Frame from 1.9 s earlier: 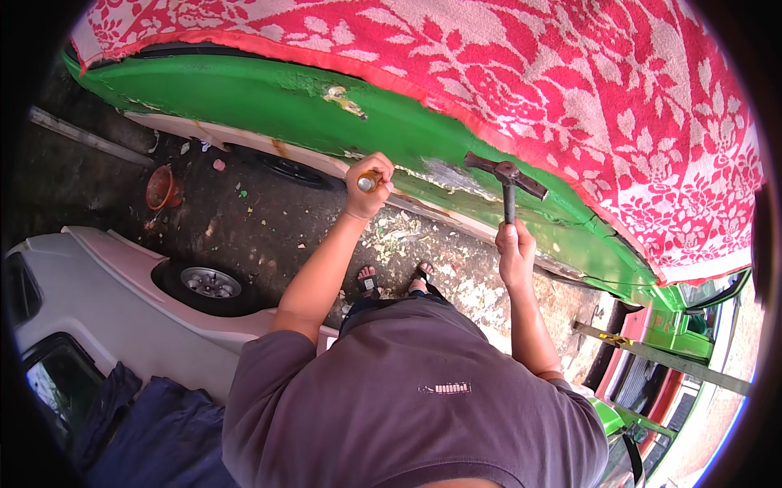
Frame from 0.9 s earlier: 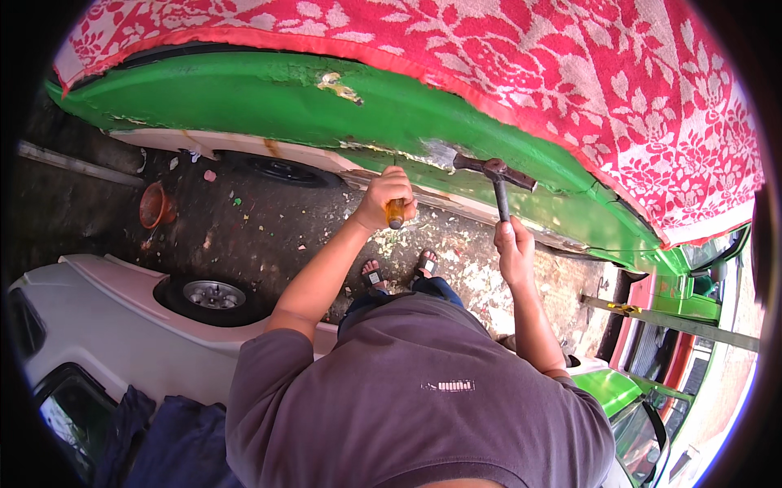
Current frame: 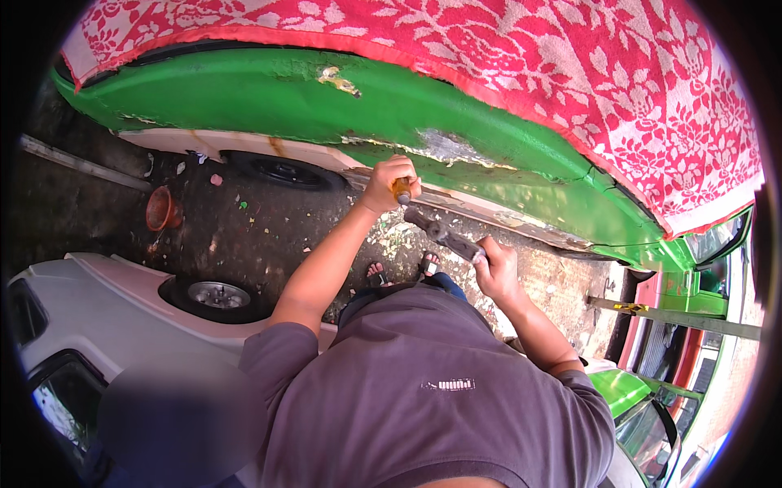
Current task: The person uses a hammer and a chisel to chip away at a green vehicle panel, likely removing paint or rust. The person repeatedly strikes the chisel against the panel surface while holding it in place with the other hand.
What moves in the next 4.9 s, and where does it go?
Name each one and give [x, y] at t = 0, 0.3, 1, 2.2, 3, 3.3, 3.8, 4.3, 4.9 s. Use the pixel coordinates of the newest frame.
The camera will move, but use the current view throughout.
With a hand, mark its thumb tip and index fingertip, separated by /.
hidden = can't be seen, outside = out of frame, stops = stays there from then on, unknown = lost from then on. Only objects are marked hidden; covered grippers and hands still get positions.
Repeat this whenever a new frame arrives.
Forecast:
steel hammer: [447, 238] [462, 227] [475, 209] [473, 204] [509, 159] [501, 162] [499, 173] [522, 192] [515, 177]
amber-handled chisel: [401, 185] [409, 181] [417, 183] [416, 182] [437, 146] [444, 149] [436, 154] [410, 204] [420, 191]
left hand: [418, 182]/[407, 182] [428, 179]/[416, 179] [433, 182]/[422, 181] [433, 177]/[421, 178] [449, 152]/[440, 147] [455, 155]/[443, 149] [448, 155]/[438, 154] [417, 199]/[410, 198] [436, 182]/[423, 183]
right hand: [465, 253]/[476, 254] [473, 246]/[480, 248] [485, 235]/[491, 245] [483, 233]/[488, 242] [504, 200]/[505, 217] [510, 202]/[507, 221] [509, 211]/[506, 225] [514, 222]/[505, 240] [513, 210]/[506, 230]

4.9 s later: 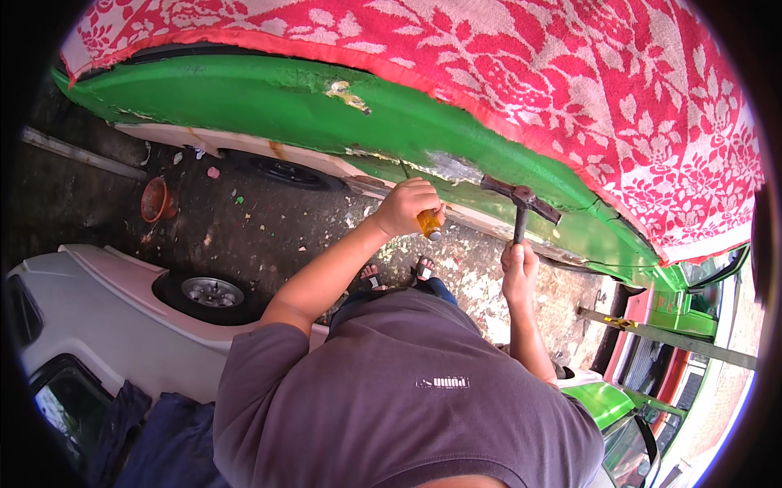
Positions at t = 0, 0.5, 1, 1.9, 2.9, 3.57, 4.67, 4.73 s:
steel hammer: [522, 207] [521, 192] [491, 190] [520, 183] [474, 157] [438, 153] [491, 200] [501, 198]
amber-handled chisel: [425, 216] [427, 173] [429, 173] [431, 175] [387, 146] [394, 149] [420, 180] [418, 179]
left hand: [442, 207]/[429, 209] [442, 174]/[430, 173] [447, 175]/[432, 172] [442, 173]/[430, 172] [407, 144]/[395, 151] [416, 151]/[409, 148] [430, 176]/[420, 173] [429, 174]/[418, 171]
right hand: [516, 241]/[507, 259] [514, 235]/[504, 253] [504, 234]/[503, 251] [518, 232]/[509, 252] [488, 214]/[486, 230] [479, 201]/[487, 211] [493, 245]/[491, 261] [498, 244]/[492, 261]

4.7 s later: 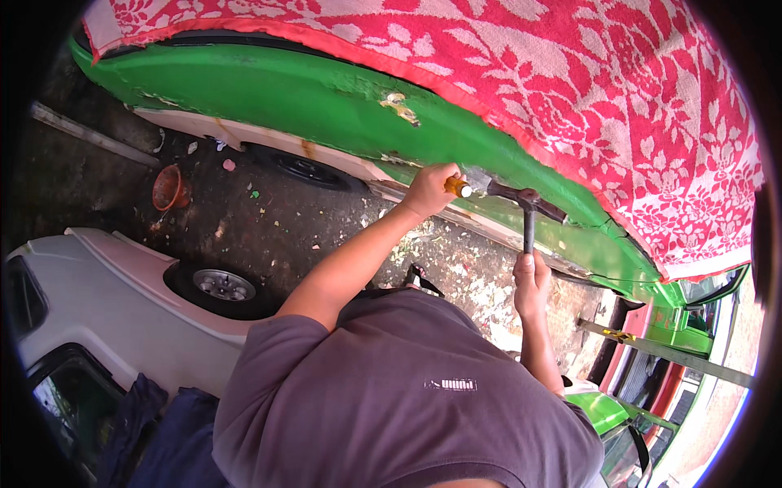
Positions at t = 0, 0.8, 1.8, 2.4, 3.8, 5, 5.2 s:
steel hammer: [529, 210] [530, 200] [514, 178] [507, 162] [466, 180] [470, 190] [490, 171]
amber-handled chisel: [453, 185] [438, 210] [428, 141] [439, 158] [427, 169] [423, 171] [425, 156]
left hand: [464, 182]/[455, 179] [456, 206]/[445, 204] [446, 147]/[434, 152] [457, 163]/[444, 163] [443, 173]/[439, 167] [440, 171]/[430, 168] [438, 154]/[428, 157]
right hand: [525, 251]/[517, 266] [529, 243]/[521, 261] [522, 229]/[516, 245] [518, 218]/[518, 231] [494, 227]/[498, 234] [493, 231]/[498, 238] [504, 225]/[507, 235]

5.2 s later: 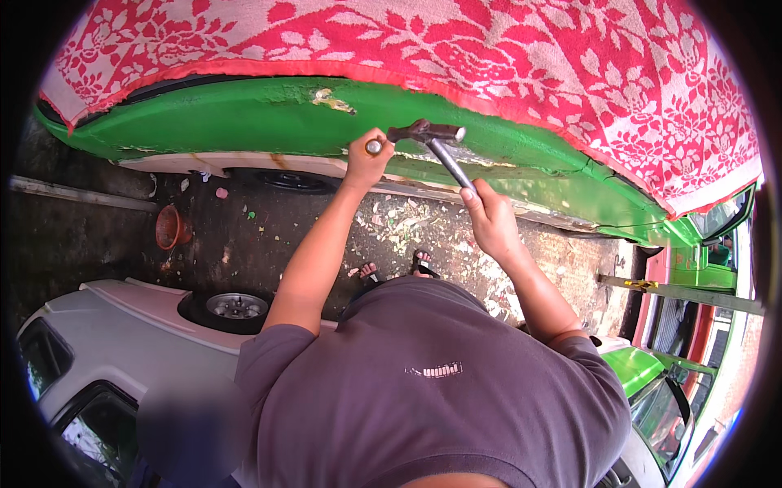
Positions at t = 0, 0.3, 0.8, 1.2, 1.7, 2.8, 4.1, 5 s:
steel hammer: [434, 143] [460, 143] [476, 141] [489, 145] [482, 152] [477, 138] [487, 140] [490, 160]
amber-handled chisel: [375, 146] [326, 146] [324, 150] [337, 136] [339, 133] [339, 136] [343, 129] [353, 158]
left hand: [388, 141]/[378, 146] [346, 129]/[341, 141] [341, 132]/[337, 145] [352, 121]/[351, 133] [355, 118]/[351, 131] [356, 124]/[349, 138] [369, 119]/[361, 130] [375, 133]/[371, 148]
right hand: [461, 193]/[471, 203] [482, 191]/[486, 206] [495, 188]/[498, 205] [507, 193]/[508, 211] [503, 200]/[506, 214] [501, 196]/[501, 213] [511, 191]/[511, 211] [508, 207]/[508, 225]

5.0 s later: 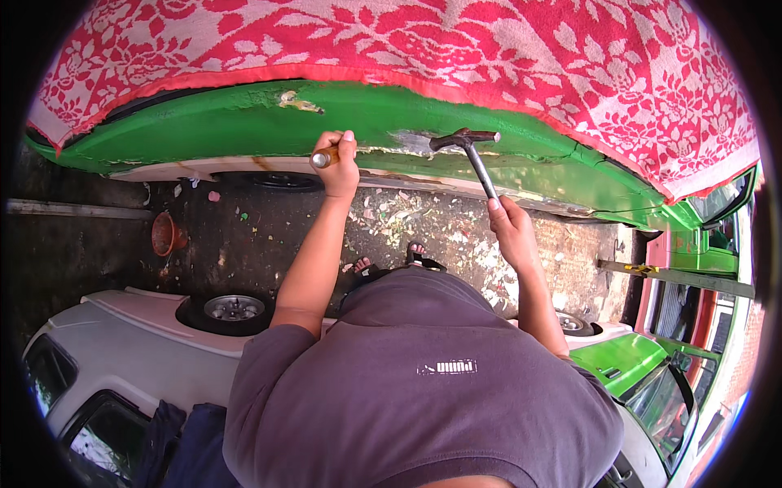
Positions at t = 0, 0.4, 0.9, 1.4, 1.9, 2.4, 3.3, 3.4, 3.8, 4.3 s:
steel hammer: [469, 149] [461, 150] [460, 161] [454, 174] [449, 185] [424, 201] [454, 198] [459, 194] [471, 185] [465, 185]
amber-handled chisel: [328, 155] [350, 170] [378, 197] [370, 194] [375, 198] [384, 174] [404, 180] [405, 189] [401, 193] [396, 192]
left hand: [348, 128]/[345, 144] [373, 165]/[364, 166] [394, 192]/[382, 191] [387, 189]/[374, 188] [392, 187]/[379, 188] [400, 162]/[386, 168] [419, 168]/[404, 175] [419, 177]/[403, 183] [416, 184]/[400, 187] [410, 182]/[395, 185]
right hand: [490, 198]/[491, 216] [485, 199]/[488, 218] [480, 210]/[483, 229] [469, 226]/[470, 243] [463, 239]/[464, 256] [449, 239]/[457, 240] [475, 233]/[478, 239] stops

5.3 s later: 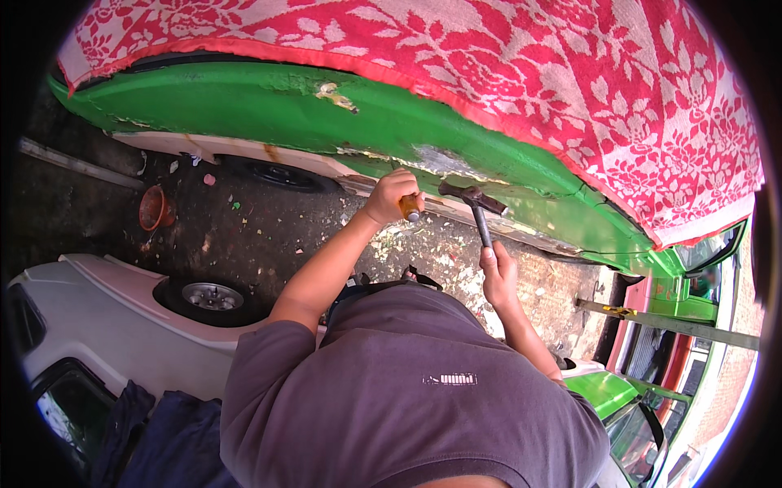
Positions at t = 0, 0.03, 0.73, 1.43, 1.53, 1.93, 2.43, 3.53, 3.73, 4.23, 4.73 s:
steel hammer: [475, 205] [475, 207] [474, 209] [457, 217] [469, 227] [461, 218] [457, 231] [465, 202] [468, 198] [474, 178] [481, 182]
amber-handled chisel: [407, 201] [407, 203] [408, 194] [410, 192] [409, 189] [413, 191] [410, 196] [420, 179] [429, 177] [430, 173] [426, 165]
left hand: [423, 193]/[409, 194] [423, 194]/[409, 195] [424, 186]/[409, 188] [426, 184]/[411, 187] [426, 182]/[410, 185] [428, 183]/[413, 185] [427, 187]/[411, 188] [436, 175]/[421, 176] [438, 179]/[431, 174] [438, 168]/[428, 167] [437, 165]/[425, 165]
right hand: [485, 245]/[486, 259] [486, 247]/[486, 260] [485, 249]/[486, 258] [476, 258]/[480, 266] [476, 261]/[480, 268] [475, 257]/[475, 260] [466, 261]/[472, 264] [475, 242]/[479, 253] [480, 238]/[482, 249] [490, 225]/[493, 238] [494, 226]/[497, 238]

